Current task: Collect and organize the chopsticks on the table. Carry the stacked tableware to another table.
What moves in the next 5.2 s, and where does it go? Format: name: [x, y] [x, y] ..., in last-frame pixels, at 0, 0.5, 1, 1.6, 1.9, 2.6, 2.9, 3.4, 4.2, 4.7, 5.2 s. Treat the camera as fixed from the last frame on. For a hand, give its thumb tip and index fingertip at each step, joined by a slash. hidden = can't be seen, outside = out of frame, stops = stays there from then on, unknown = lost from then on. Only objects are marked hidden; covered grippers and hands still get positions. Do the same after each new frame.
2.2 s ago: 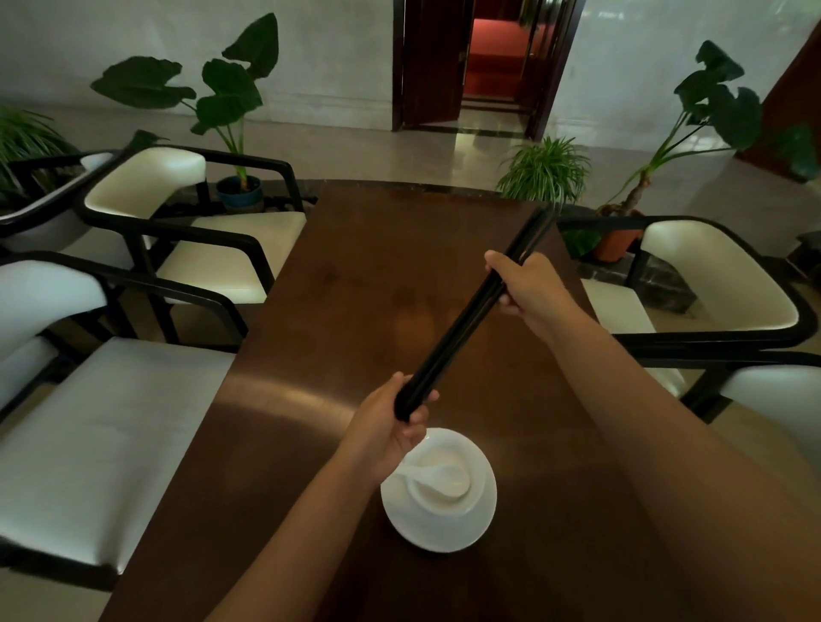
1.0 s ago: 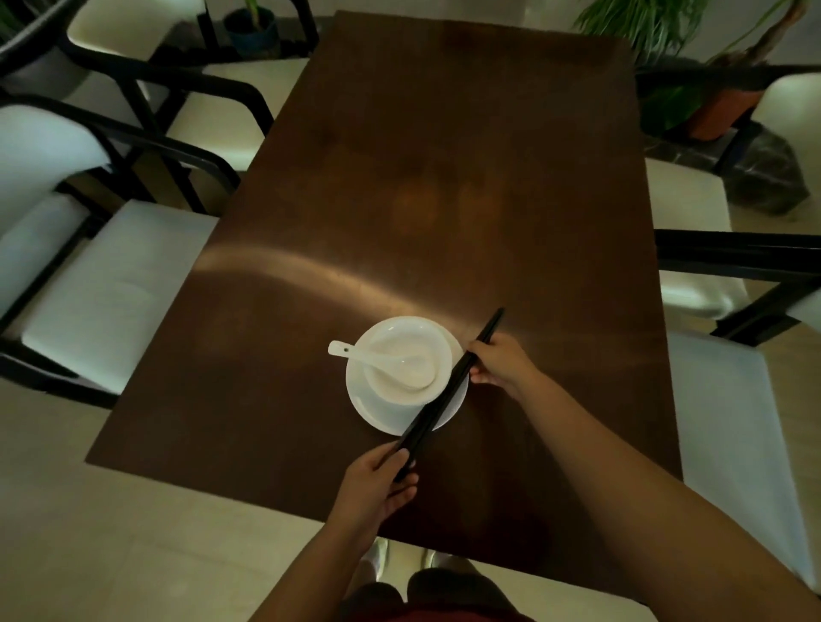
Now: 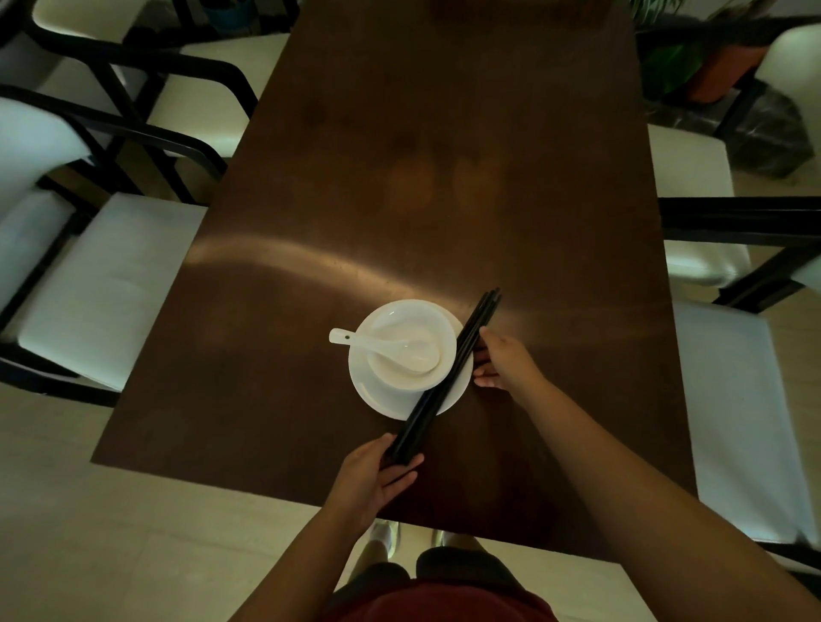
bundle of black chopsticks: [445, 380] [447, 377] [448, 378] [527, 416] [673, 525] outside outside outside hidden hidden hidden
stacked white ceramic spoons: [387, 349] [387, 349] [387, 346] [474, 373] [651, 476] outside outside hidden hidden hidden hidden
stacked small white bowls: [412, 345] [412, 345] [414, 344] [499, 376] [670, 473] outside outside hidden hidden hidden hidden
stacked white plates: [410, 362] [410, 362] [410, 363] [487, 390] [630, 478] outside outside outside hidden hidden hidden
left hand: [390, 435]/[404, 438] [351, 339]/[357, 336] [366, 341]/[376, 333] [443, 357]/[452, 354] [568, 416]/[578, 410] outside outside outside unknown
right hand: [479, 332]/[470, 346] [467, 381]/[475, 368] [461, 386]/[465, 368] [549, 433]/[550, 410] [701, 554]/[702, 524] outside outside unknown

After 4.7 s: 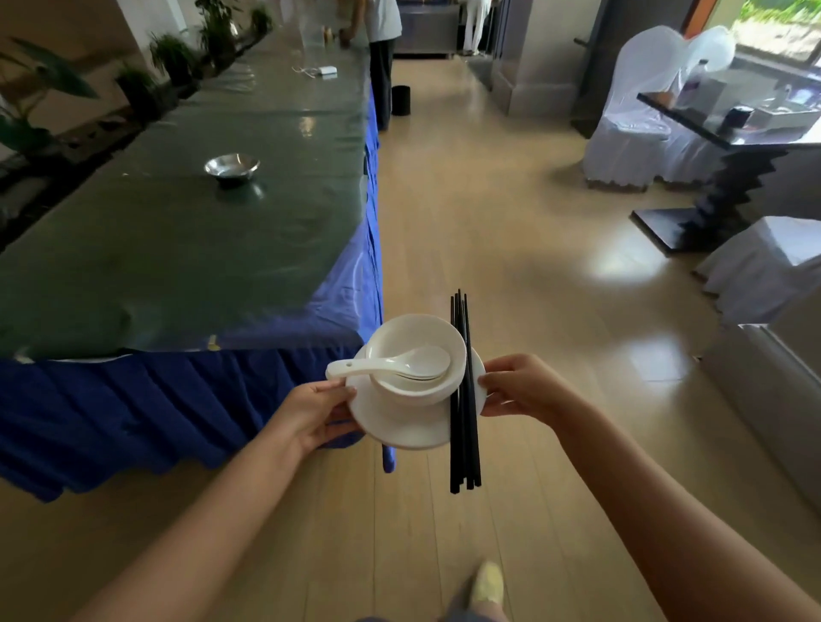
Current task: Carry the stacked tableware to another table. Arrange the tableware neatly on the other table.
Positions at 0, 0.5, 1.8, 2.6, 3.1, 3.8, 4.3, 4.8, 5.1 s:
bundle of black chopsticks: [463, 391] [473, 257] [333, 171] [277, 195] [273, 206] [273, 211] [274, 207] [254, 169] [223, 176]
stacked white ceramic spoons: [393, 365] [431, 238] [316, 166] [262, 193] [260, 206] stops
stacked small white bowls: [417, 359] [441, 237] [314, 164] [260, 192] [258, 205] stops
stacked white plates: [416, 389] [444, 257] [325, 177] [270, 202] [267, 213] stops
left hand: [353, 390]/[362, 386] [404, 270]/[409, 262] [314, 198]/[308, 197] [262, 216]/[258, 215] [261, 223]/[259, 227] [293, 229]/[297, 230] [300, 207]/[300, 203] [287, 181]/[285, 171] [260, 194]/[256, 183]
right hand: [484, 386]/[469, 385] [487, 242]/[479, 242] [338, 160]/[332, 161] [282, 185]/[274, 192] [276, 198]/[270, 204] [242, 195]/[244, 201] [241, 201]/[237, 200] [216, 156]/[214, 153] [179, 163]/[178, 158]

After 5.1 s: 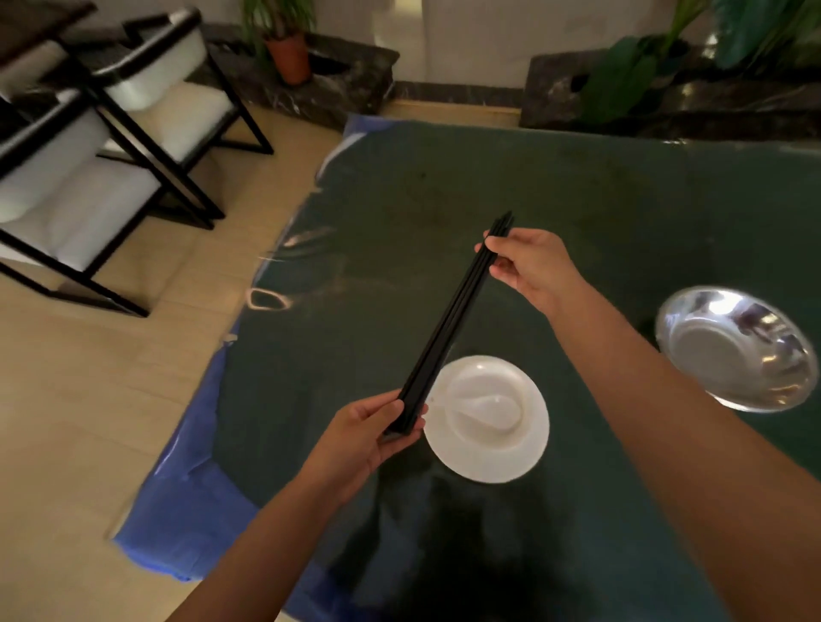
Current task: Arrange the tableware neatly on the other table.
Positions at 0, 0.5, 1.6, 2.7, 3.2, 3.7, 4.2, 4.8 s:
bundle of black chopsticks: [452, 323] [368, 320] [363, 317] [364, 303] [355, 300] [352, 308] stops
stacked white ceramic spoons: [470, 408] [470, 408] [470, 408] [470, 408] [470, 408] [470, 408] [467, 407] [427, 309]
left hand: [393, 399]/[416, 393] [334, 368]/[340, 355] [339, 397]/[345, 364] [340, 364]/[346, 356] [339, 363]/[347, 349] [424, 385]/[427, 382] [423, 394]/[434, 394] [404, 338]/[410, 335]
right hand: [479, 240]/[478, 236] [386, 265]/[383, 262] [358, 298]/[369, 266] [375, 260]/[381, 234] [387, 244]/[383, 232] [507, 397]/[500, 385] [505, 392]/[500, 396] [446, 276]/[437, 272]

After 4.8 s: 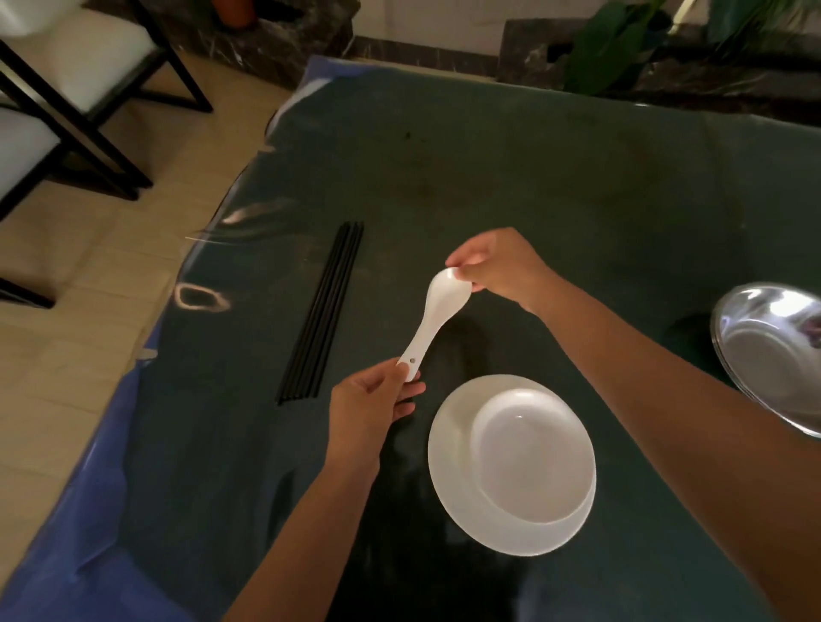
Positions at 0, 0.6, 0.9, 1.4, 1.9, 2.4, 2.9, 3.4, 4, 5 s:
stacked white ceramic spoons: [434, 318] [412, 294] stops
stacked small white bowls: [532, 455] [532, 455] [532, 455] [529, 455] [527, 411] [500, 314] stops
stacked white plates: [511, 466] [511, 466] [511, 466] [511, 466] [511, 466] [511, 466] [511, 466] [518, 464] [622, 393] [621, 334]
left hand: [403, 359]/[414, 357] [399, 333]/[399, 332] [400, 334]/[387, 322] [474, 457]/[475, 437] [473, 421]/[491, 407] [458, 314]/[471, 312] [452, 426]/[446, 401] [440, 472]/[477, 422] [569, 381]/[593, 377] [579, 372]/[575, 361]
right hand: [455, 271]/[443, 264] [421, 252]/[411, 250] [424, 256]/[420, 244] [564, 435]/[556, 407] [572, 419]/[557, 391] [535, 320]/[531, 311] [585, 445]/[584, 427] [589, 490]/[584, 467] [691, 424]/[678, 397] [662, 394]/[657, 389]

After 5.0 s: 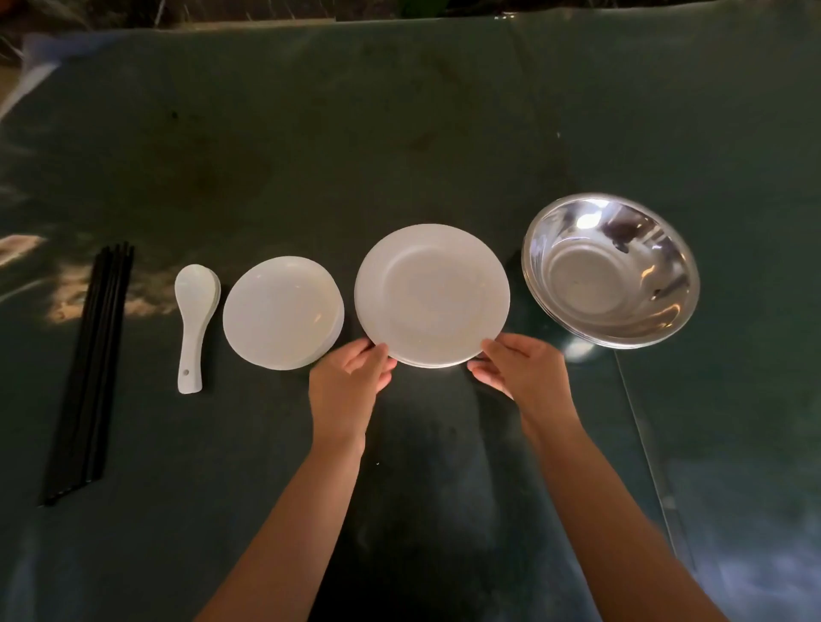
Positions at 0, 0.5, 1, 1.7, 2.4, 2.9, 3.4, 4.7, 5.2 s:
bundle of black chopsticks: [91, 371] [91, 371] [91, 371] [91, 371] [91, 371] [91, 371] [91, 371] [91, 348] [83, 314]
stacked white ceramic spoons: [195, 323] [195, 323] [195, 323] [195, 323] [195, 323] [195, 323] [173, 303] [7, 312] [7, 312]
stacked small white bowls: [283, 313] [283, 313] [283, 313] [283, 312] [273, 277] [253, 275] stops
stacked white plates: [432, 295] [432, 293] [430, 279] [437, 257] stops
left hand: [388, 355]/[386, 342] [409, 375]/[415, 354] [408, 359]/[411, 336] [261, 383]/[266, 355] [249, 339]/[255, 311] [198, 412]/[205, 376] [178, 385]/[186, 361] [58, 466]/[104, 451] [53, 419]/[88, 401]
right hand: [486, 347]/[485, 341] [477, 356]/[466, 345] [476, 337]/[465, 333] [336, 369]/[315, 343] [315, 330]/[304, 308] [189, 254]/[174, 226] [191, 253]/[186, 263] [103, 323]/[66, 331] [94, 285]/[72, 294]

